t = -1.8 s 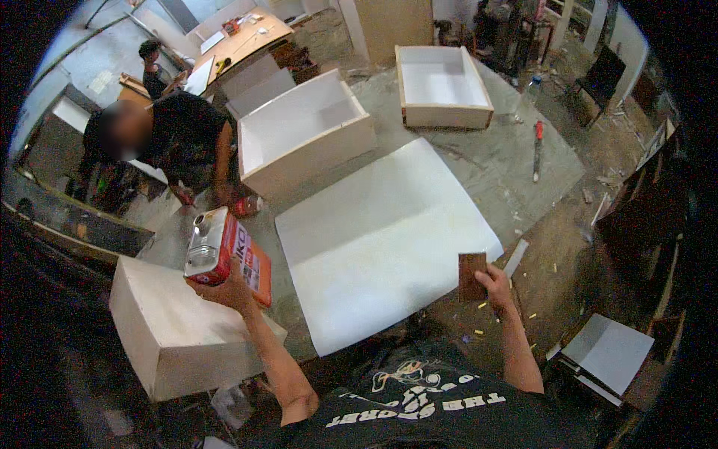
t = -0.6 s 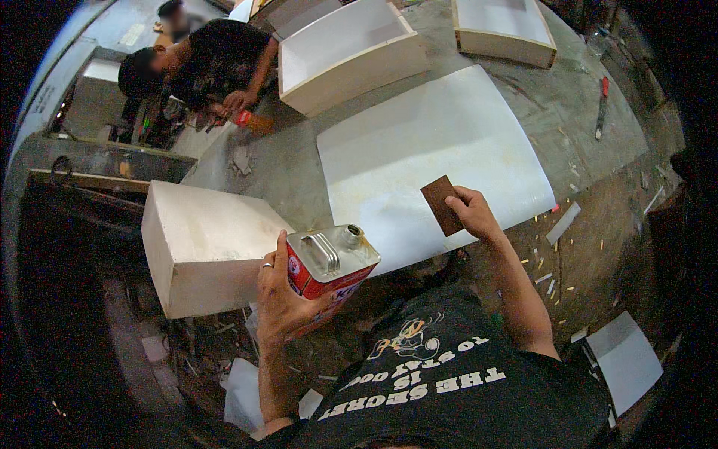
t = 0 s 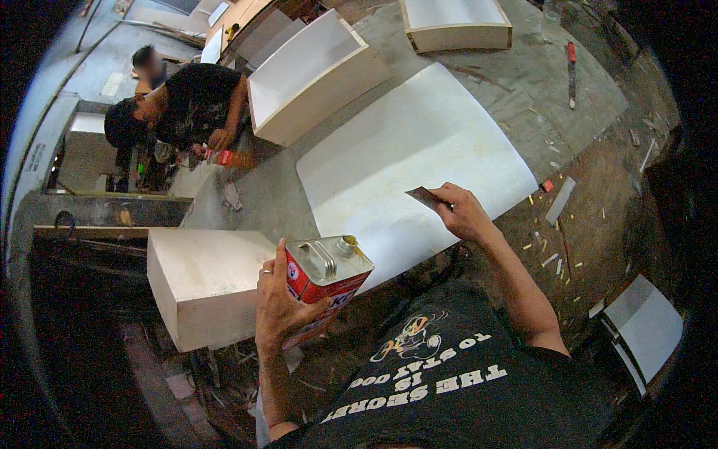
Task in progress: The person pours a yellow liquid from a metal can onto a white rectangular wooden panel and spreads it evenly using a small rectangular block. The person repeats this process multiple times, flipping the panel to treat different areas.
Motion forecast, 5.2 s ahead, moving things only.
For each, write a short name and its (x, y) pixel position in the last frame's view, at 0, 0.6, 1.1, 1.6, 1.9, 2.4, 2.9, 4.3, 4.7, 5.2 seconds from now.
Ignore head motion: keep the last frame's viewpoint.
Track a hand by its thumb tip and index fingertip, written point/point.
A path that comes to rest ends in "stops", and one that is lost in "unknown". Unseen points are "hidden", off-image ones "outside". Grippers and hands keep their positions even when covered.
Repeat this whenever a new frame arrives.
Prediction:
red and orange metal glue can: (325, 281) (318, 274) (274, 273) (242, 203) (245, 218) (260, 237) stops
small brown rectangular spreader: (426, 199) (417, 186) (397, 213) (399, 209) (387, 207) (393, 210) (406, 199) (443, 249) (441, 237) (373, 195)
left hand: (328, 302)/(278, 241) (325, 292)/(262, 244) (251, 299)/(215, 287) (255, 199)/(216, 232) (272, 216)/(239, 237) (427, 265)/(434, 267) (417, 250)/(425, 252) (410, 247)/(418, 250) (410, 248)/(421, 254) (422, 256)/(422, 253)
right hand: (440, 203)/(429, 194) (432, 195)/(421, 183) (417, 215)/(401, 215) (418, 206)/(410, 205) (402, 201)/(395, 202) (405, 202)/(400, 205) (416, 192)/(409, 193) (459, 245)/(447, 245) (445, 238)/(438, 232) (383, 188)/(373, 192)

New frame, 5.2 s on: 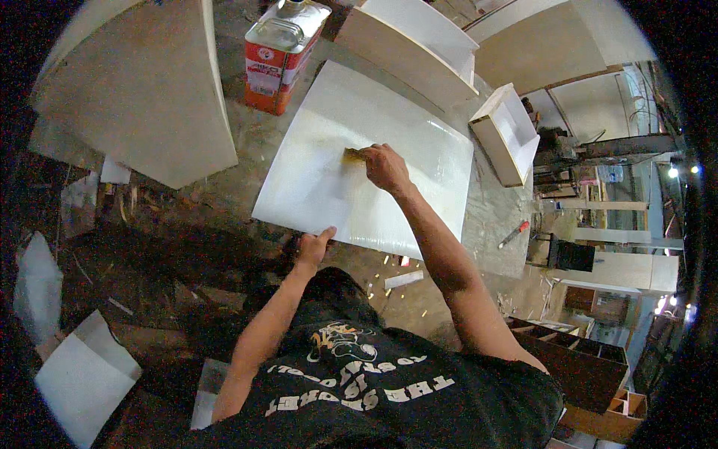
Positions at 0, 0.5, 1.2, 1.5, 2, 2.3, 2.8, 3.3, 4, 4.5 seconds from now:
small brown rectangular spreader: (356, 154) (343, 207) (329, 151) (334, 139) (321, 182) (310, 210) (327, 248) (306, 169) (293, 200) (287, 240)
white rectangular laminate panel: (368, 163) (369, 168) (363, 162) (353, 167) (352, 159) (358, 169) (359, 172) (353, 170) (348, 173) (351, 188)
left hand: (334, 231)/(328, 228) (322, 229)/(321, 235) (322, 223)/(322, 224) (322, 225)/(320, 231) (312, 229)/(316, 225) (284, 216)/(287, 216) (280, 211)/(283, 216) (280, 212)/(278, 216) (270, 208)/(276, 219) (245, 198)/(252, 202)
right hand: (371, 159)/(357, 152) (362, 215)/(351, 209) (342, 160)/(333, 153) (348, 145)/(334, 140) (336, 185)/(319, 181) (327, 218)/(317, 213) (340, 258)/(329, 245) (316, 181)/(307, 176) (309, 207)/(300, 203) (297, 251)/(289, 242)

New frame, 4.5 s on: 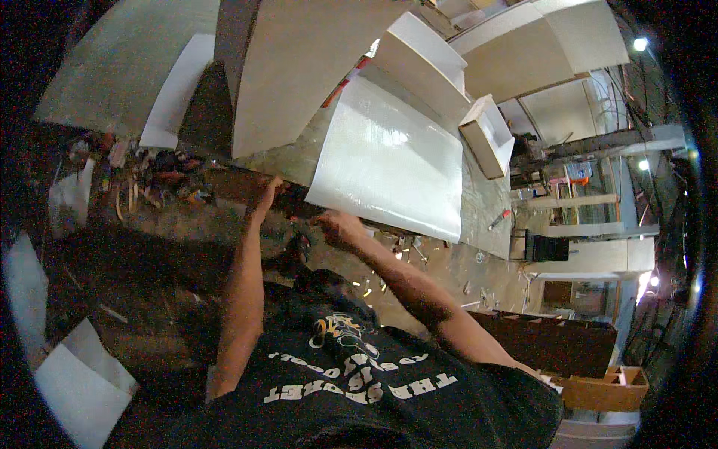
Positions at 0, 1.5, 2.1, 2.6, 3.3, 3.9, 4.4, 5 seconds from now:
small brown rectangular spreader: (317, 219) (472, 191) (473, 235) (422, 225) (389, 196) (389, 202) (367, 227) (367, 193)
white rectangular laminate panel: (390, 159) (390, 159) (390, 159) (390, 159) (301, 152) (278, 146) (263, 137) (268, 143)
left hand: (276, 181)/(280, 186) (226, 216)/(219, 206) (327, 257)/(327, 240) (366, 263)/(365, 253) (349, 238)/(349, 243) (355, 238)/(352, 239) (334, 232)/(329, 242) (329, 235)/(325, 242)
right hand: (327, 229)/(320, 222) (485, 191)/(470, 180) (478, 233)/(474, 231) (424, 224)/(424, 222) (392, 196)/(391, 196) (401, 211)/(390, 212) (389, 223)/(376, 232) (385, 189)/(374, 197)

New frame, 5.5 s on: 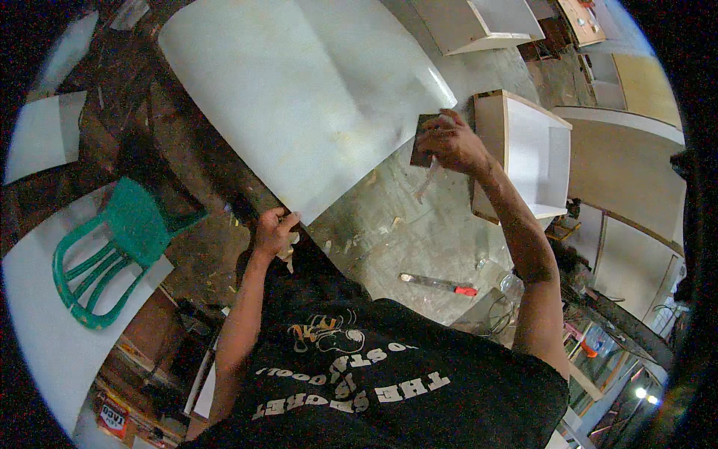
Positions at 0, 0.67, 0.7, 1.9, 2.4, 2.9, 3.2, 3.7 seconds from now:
small brown rectangular spreader: (426, 140) (326, 203) (323, 205) (383, 100) hidden hidden hidden hidden
white rectangular laminate panel: (309, 95) (302, 100) (301, 99) (300, 68) (300, 68) (300, 68) (300, 68) hidden
left hand: (296, 214)/(297, 217) (290, 193)/(287, 195) (289, 192)/(286, 194) (233, 192)/(226, 179) (119, 134)/(113, 135) (174, 32)/(178, 12) (205, 196)/(234, 194) (438, 299)/(457, 291)
right hand: (434, 151)/(421, 147) (340, 225)/(336, 208) (336, 229)/(331, 212) (397, 102)/(383, 98) unknown

